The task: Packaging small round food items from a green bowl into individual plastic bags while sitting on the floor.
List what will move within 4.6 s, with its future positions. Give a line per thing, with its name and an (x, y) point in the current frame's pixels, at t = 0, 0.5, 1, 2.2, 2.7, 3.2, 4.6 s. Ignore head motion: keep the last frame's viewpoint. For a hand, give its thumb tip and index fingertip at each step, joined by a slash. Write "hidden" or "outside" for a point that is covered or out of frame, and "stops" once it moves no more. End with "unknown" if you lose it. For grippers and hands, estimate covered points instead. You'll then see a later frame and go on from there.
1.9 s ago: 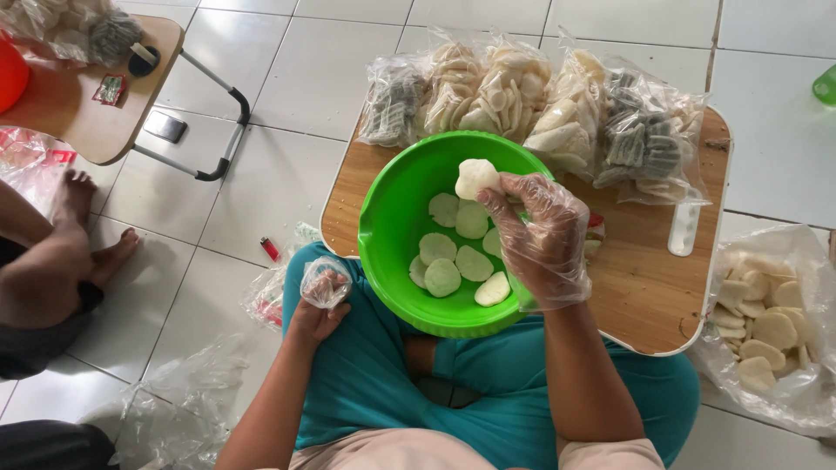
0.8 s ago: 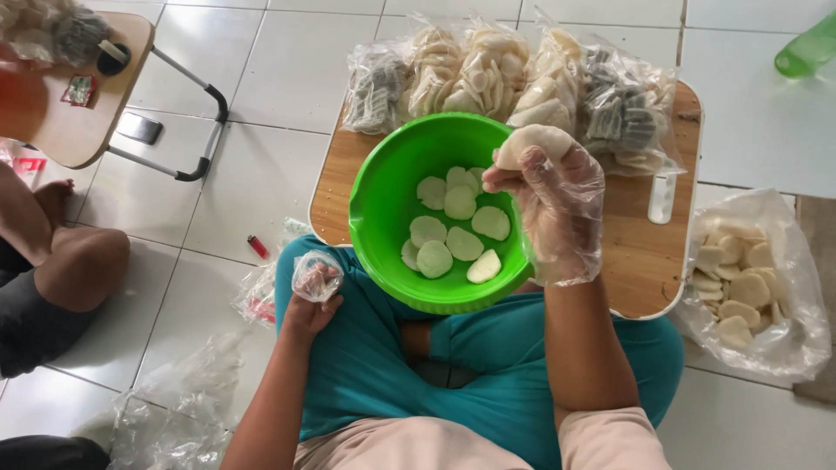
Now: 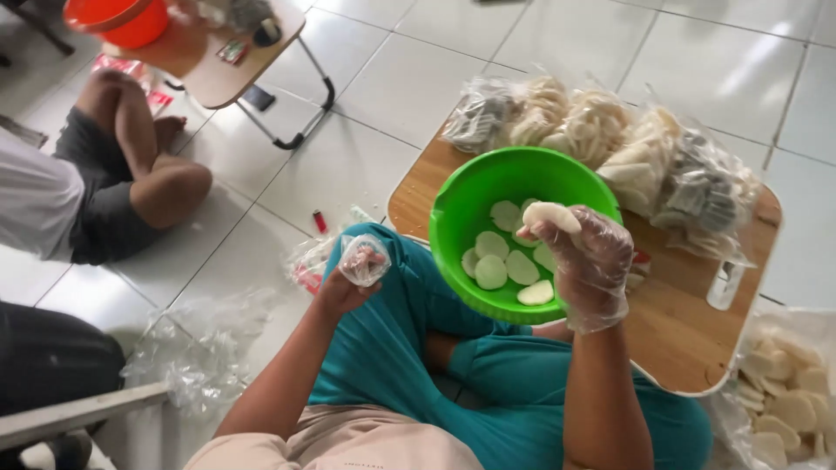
small clear plastic bag: (363, 260) (381, 266) (436, 238) (432, 260) (406, 278) (385, 276) (378, 262)
round white food slice: (550, 218) (488, 251) (489, 251) (419, 258) hidden hidden hidden
left hand: (351, 258)/(368, 250) (374, 248)/(390, 245) (423, 239)/(435, 231) (448, 287)/(443, 252) (417, 284)/(422, 265) (384, 280)/(393, 270) (374, 256)/(389, 258)
right hand: (530, 222)/(536, 234) (473, 257)/(476, 249) (480, 264)/(481, 225) (450, 266)/(442, 261) (434, 287)/(421, 270) (530, 226)/(535, 197) (561, 248)/(555, 221)

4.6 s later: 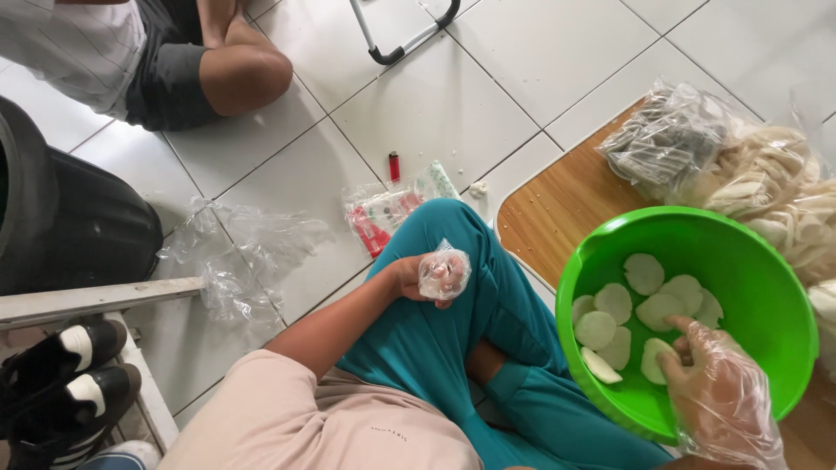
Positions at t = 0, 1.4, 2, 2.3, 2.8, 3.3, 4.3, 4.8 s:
small clear plastic bag: (443, 273) (427, 267) (554, 341) (555, 331) (546, 346) (533, 356) (533, 385) (532, 373)
round white food slice: (658, 362) (705, 346) (604, 369) (602, 365) (559, 350) hidden hidden hidden
left hand: (441, 265)/(457, 272) (421, 270)/(437, 245) (554, 357)/(569, 322) (556, 352)/(569, 314) (546, 374)/(565, 325) (533, 393)/(559, 340) (528, 419)/(555, 388) (520, 409)/(553, 333)
right hand: (668, 358)/(673, 323) (741, 356)/(751, 342) (616, 380)/(623, 355) (617, 375)/(636, 351) (576, 373)/(594, 351) (545, 391)/(539, 377) (541, 399)/(545, 397) (556, 402)/(561, 385)

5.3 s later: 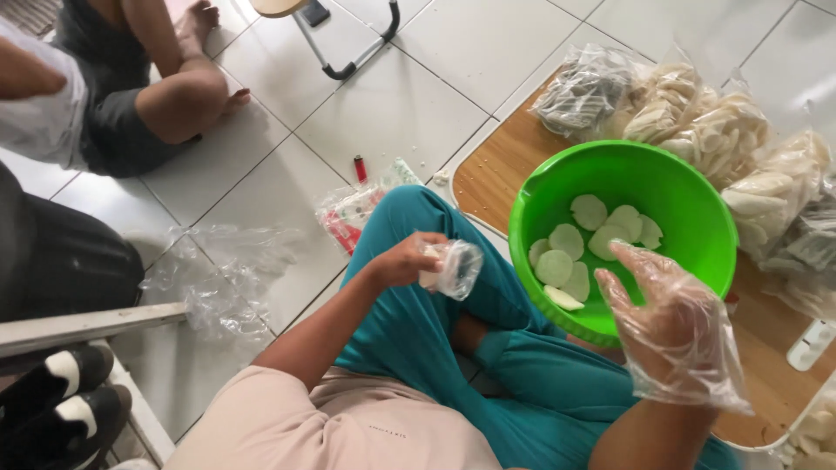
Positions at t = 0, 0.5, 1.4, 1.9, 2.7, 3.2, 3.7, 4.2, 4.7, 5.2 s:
small clear plastic bag: (451, 268) (439, 283) (435, 283) (448, 290) (432, 282) (451, 279) (446, 282) (439, 292) (436, 302) (483, 226)
round white food slice: (609, 242) (609, 242) (609, 242) (609, 242) (609, 242) (609, 242) (609, 242) (598, 228) (640, 255) (709, 339)
left hand: (439, 267)/(452, 254) (428, 270)/(444, 272) (432, 264)/(441, 273) (437, 271)/(449, 282) (434, 262)/(451, 273) (446, 258)/(461, 278) (439, 265)/(460, 275) (433, 274)/(451, 290) (427, 289)/(442, 289) (447, 216)/(480, 204)
right hand: (606, 277)/(620, 247) (578, 302)/(596, 270) (569, 305)/(580, 290) (591, 307)/(591, 308) (581, 305)/(584, 307) (571, 300)/(597, 251) (552, 295)/(596, 222) (584, 262)/(587, 242) (639, 268)/(620, 261) (649, 333)/(665, 344)

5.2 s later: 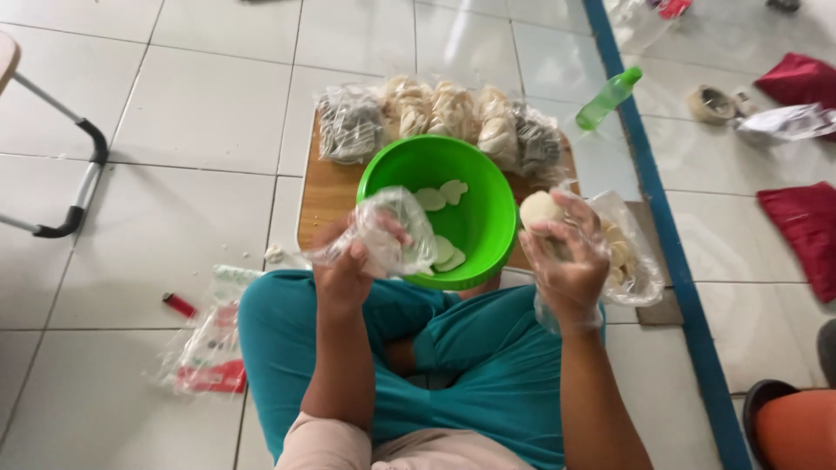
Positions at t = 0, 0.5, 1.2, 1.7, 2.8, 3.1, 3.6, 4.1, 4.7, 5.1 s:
small clear plastic bag: (387, 235) (393, 242) (388, 234) (412, 256) (414, 250) (413, 246) (401, 251) (391, 259) (396, 271) (392, 273)
round white food slice: (541, 211) (520, 229) (468, 240) (442, 264) (429, 263) (427, 263) hidden hidden hidden hidden
left hand: (357, 246)/(369, 221) (377, 241)/(385, 224) (394, 261)/(384, 213) (418, 280)/(415, 246) (408, 262)/(411, 222) (389, 245)/(403, 215) (381, 241)/(398, 224) (379, 249)/(396, 231) (412, 264)/(406, 257) (417, 270)/(402, 266)
right hand: (520, 230)/(533, 228) (496, 242)/(516, 232) (461, 247)/(479, 227) (452, 260)/(457, 245) (395, 278)/(429, 248) (431, 265)/(443, 261) (408, 277)/(422, 284) (403, 264)/(399, 256) (412, 270)/(408, 278) (399, 271)/(403, 270)

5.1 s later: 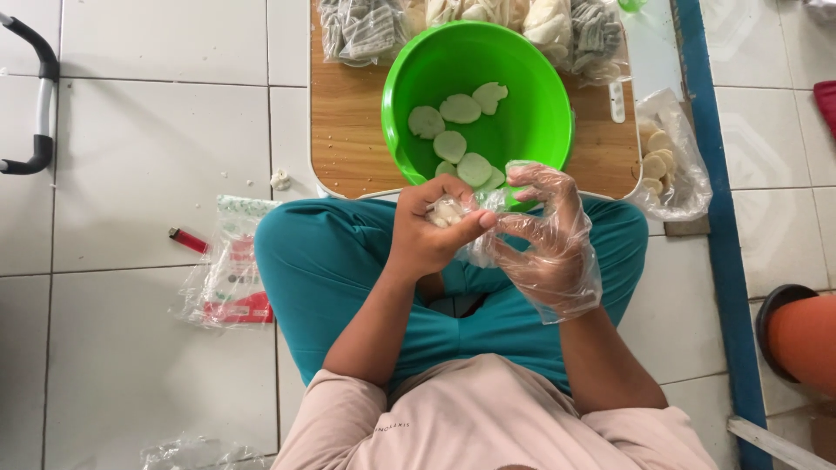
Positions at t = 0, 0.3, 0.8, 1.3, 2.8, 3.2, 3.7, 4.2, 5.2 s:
small clear plastic bag: (466, 222) (464, 219) (480, 213) (473, 182) (407, 150) (410, 155) (437, 174) (452, 191) (450, 203)
round white food slice: (449, 145) (449, 145) (449, 145) (449, 145) hidden (490, 123) (467, 163) (466, 177) hidden
left hand: (496, 217)/(474, 211) (496, 217)/(475, 208) (483, 218)/(477, 193) (466, 212)/(451, 154) (347, 155)/(379, 125) (362, 151)/(386, 119) (401, 167)/(435, 140) (412, 184)/(453, 156) (410, 184)/(461, 164)
right hand: (479, 220)/(486, 219) (473, 223)/(476, 220) (519, 193)/(524, 209) (546, 168)/(546, 167) (465, 137)/(483, 162) (497, 131)/(490, 130) (481, 169)/(483, 173) (495, 177)/(499, 174) (477, 198)/(474, 211)

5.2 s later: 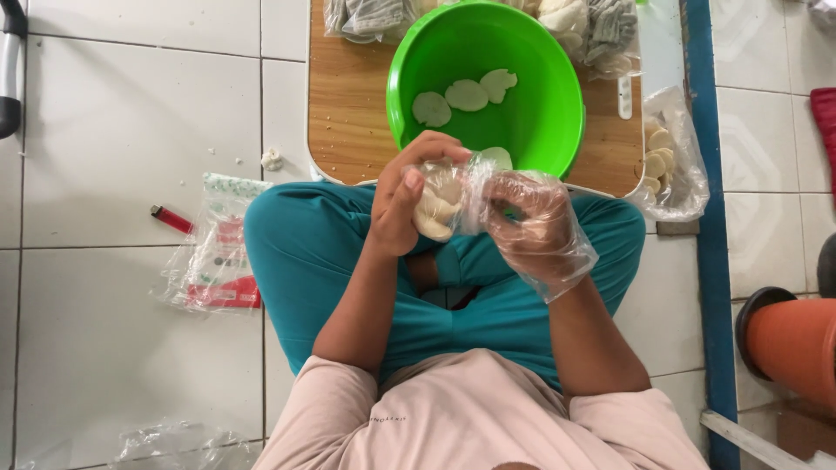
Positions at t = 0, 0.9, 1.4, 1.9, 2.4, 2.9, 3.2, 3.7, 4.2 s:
small clear plastic bag: (457, 196) (462, 199) (508, 191) (504, 205) (501, 186) (495, 201) (497, 207) (493, 212) (512, 196)
left hand: (417, 173)/(471, 155) (426, 210)/(441, 143) (483, 223)/(501, 153) (468, 195)/(501, 170) (465, 196)/(488, 135) (454, 163)/(495, 162) (454, 177)/(496, 168) (462, 197)/(491, 174) (489, 240)/(492, 137)
right hand: (485, 192)/(481, 206) (466, 208)/(466, 207) (494, 200)/(508, 188) (494, 216)/(511, 189) (501, 199)/(513, 184) (504, 210)/(494, 202) (499, 221)/(491, 210) (496, 222)/(488, 198) (509, 223)/(522, 187)

